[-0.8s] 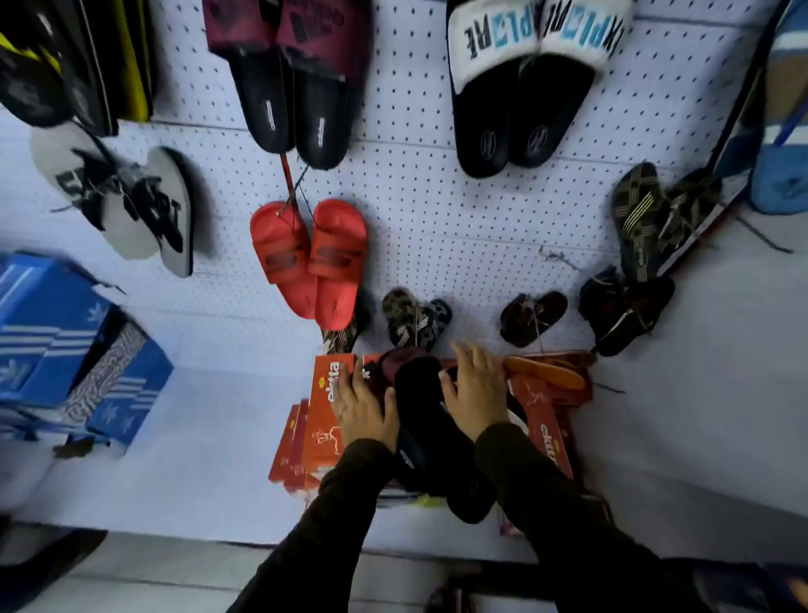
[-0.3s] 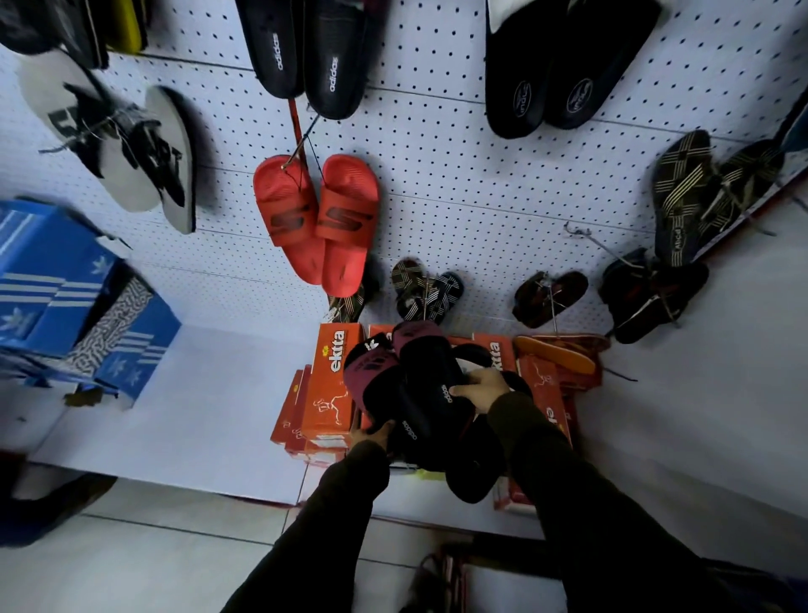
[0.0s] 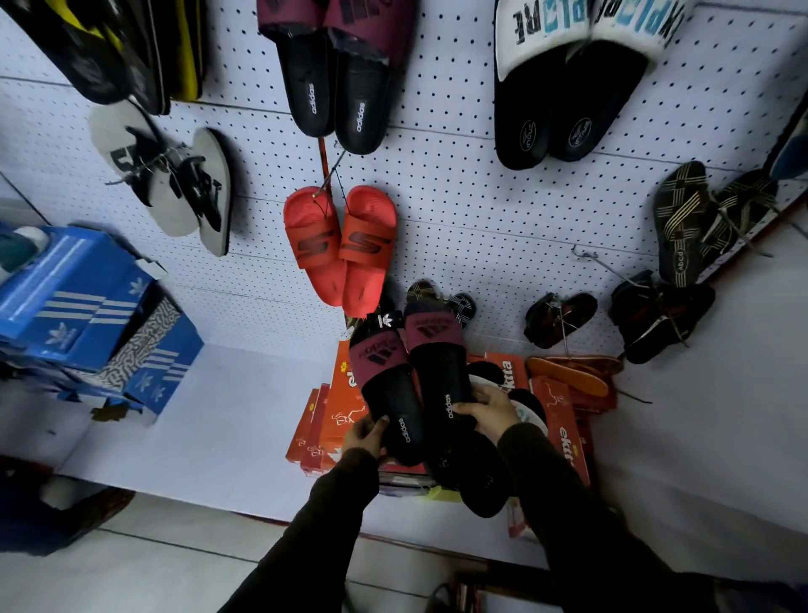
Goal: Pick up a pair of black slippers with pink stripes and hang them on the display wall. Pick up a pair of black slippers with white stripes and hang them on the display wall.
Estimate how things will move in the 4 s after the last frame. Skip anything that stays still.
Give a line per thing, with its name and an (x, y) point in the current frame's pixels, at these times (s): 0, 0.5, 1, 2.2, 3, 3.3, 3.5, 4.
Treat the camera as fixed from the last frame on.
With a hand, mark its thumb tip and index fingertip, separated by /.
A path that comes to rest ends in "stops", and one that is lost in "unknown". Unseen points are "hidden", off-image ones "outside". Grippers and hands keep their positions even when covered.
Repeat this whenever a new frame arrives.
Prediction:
black Adidas slides with dark pink straps: (414, 377) (375, 251) (309, 82) (311, 63) (324, 96) stops
black slides with white Explore straps: (490, 442) (490, 442) (490, 442) hidden (483, 423) (493, 427) (494, 430) (511, 384)
left hand: (388, 420)/(382, 419) (333, 308)/(330, 296) (254, 163)/(249, 148) (263, 135)/(246, 111) (414, 392)/(410, 374) (453, 438)/(434, 422) (456, 441)/(433, 427) (464, 404)/(458, 398)
right hand: (454, 414)/(456, 393) (418, 316)/(431, 283) (364, 178)/(387, 140) (352, 156)/(378, 132) (501, 408)/(521, 396) (503, 472)/(514, 464) (503, 483)/(508, 469) (523, 447)/(537, 418)

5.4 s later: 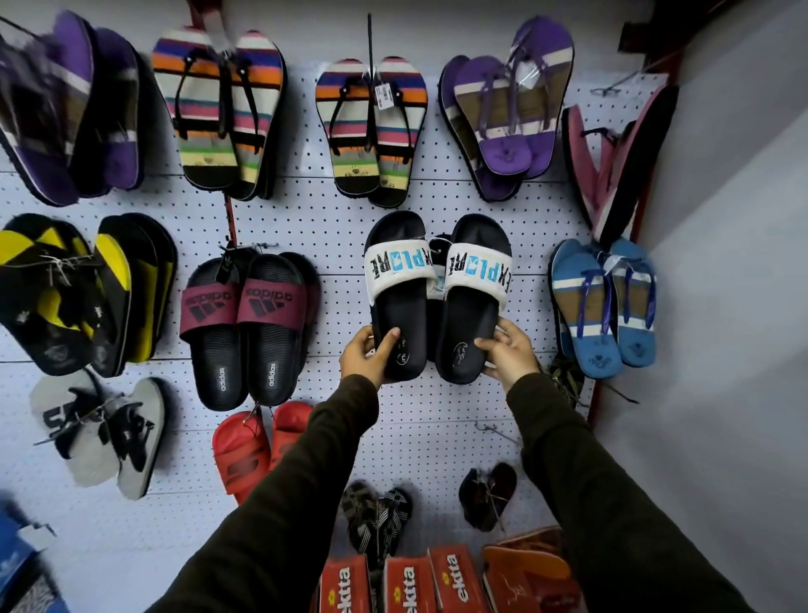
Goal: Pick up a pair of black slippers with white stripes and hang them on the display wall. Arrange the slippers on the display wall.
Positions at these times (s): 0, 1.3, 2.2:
black slides with white Explore straps: (437, 297) (422, 308) (412, 308)
left hand: (398, 331)/(394, 335) (404, 328)/(396, 292) (244, 334)/(228, 303)
right hand: (477, 344)/(485, 319) (443, 320)/(452, 294) (265, 349)/(271, 313)

